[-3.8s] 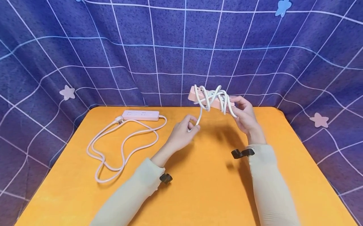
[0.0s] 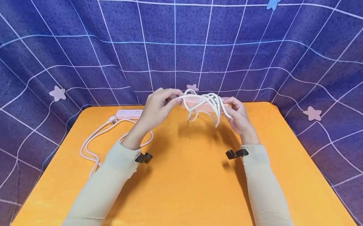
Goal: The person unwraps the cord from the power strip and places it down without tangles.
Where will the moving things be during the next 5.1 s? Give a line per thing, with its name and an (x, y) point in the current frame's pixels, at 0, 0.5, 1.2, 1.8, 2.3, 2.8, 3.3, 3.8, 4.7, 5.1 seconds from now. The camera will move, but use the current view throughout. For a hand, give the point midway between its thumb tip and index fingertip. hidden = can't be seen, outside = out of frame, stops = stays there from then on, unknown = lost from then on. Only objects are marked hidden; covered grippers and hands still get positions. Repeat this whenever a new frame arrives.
left hand: (179, 98) (181, 107) (171, 133) (159, 156) (157, 165) (154, 167) (151, 165) (160, 122) (175, 111) (178, 115)

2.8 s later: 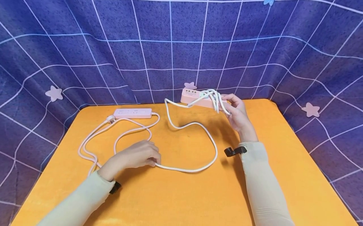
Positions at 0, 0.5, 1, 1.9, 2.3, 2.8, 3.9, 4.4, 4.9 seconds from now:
pink power strip with white cord: (205, 99) (205, 100) (204, 100) (202, 101) (201, 101) (200, 101) (199, 103) stops
left hand: (153, 166) (149, 164) (158, 121) (173, 110) (176, 114) (175, 116) (171, 113) (169, 108) (167, 98)
right hand: (219, 101) (218, 102) (218, 102) (216, 103) (215, 104) (214, 104) (214, 106) stops

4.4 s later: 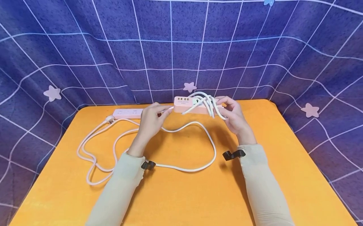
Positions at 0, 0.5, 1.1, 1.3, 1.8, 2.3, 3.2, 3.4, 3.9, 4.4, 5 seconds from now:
left hand: (168, 109) (167, 98) (166, 90) (166, 89) (164, 88) (163, 100) (164, 134) (165, 143) (168, 156) (168, 165) (167, 170)

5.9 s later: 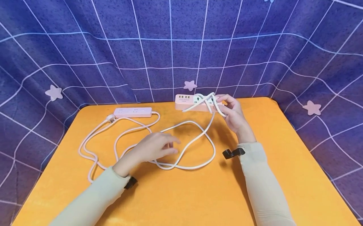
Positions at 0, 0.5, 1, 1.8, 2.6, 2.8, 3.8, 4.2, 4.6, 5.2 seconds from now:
left hand: (176, 148) (191, 133) (198, 134) (192, 137) (185, 131) (183, 130) (174, 121) (173, 118) (173, 116) (170, 110)

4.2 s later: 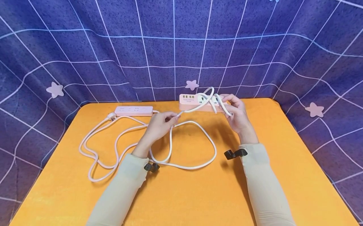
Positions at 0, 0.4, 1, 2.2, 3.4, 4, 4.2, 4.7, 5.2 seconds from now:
left hand: (175, 117) (174, 116) (172, 109) (173, 101) (180, 124) (184, 137) (187, 141) (196, 152) (196, 160)

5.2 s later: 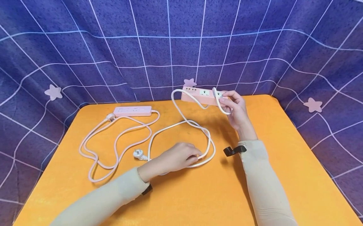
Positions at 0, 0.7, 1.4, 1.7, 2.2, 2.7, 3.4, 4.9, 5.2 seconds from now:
left hand: (194, 159) (191, 159) (163, 105) (164, 103) (166, 104) (166, 105) (167, 109) (163, 97) (163, 95)

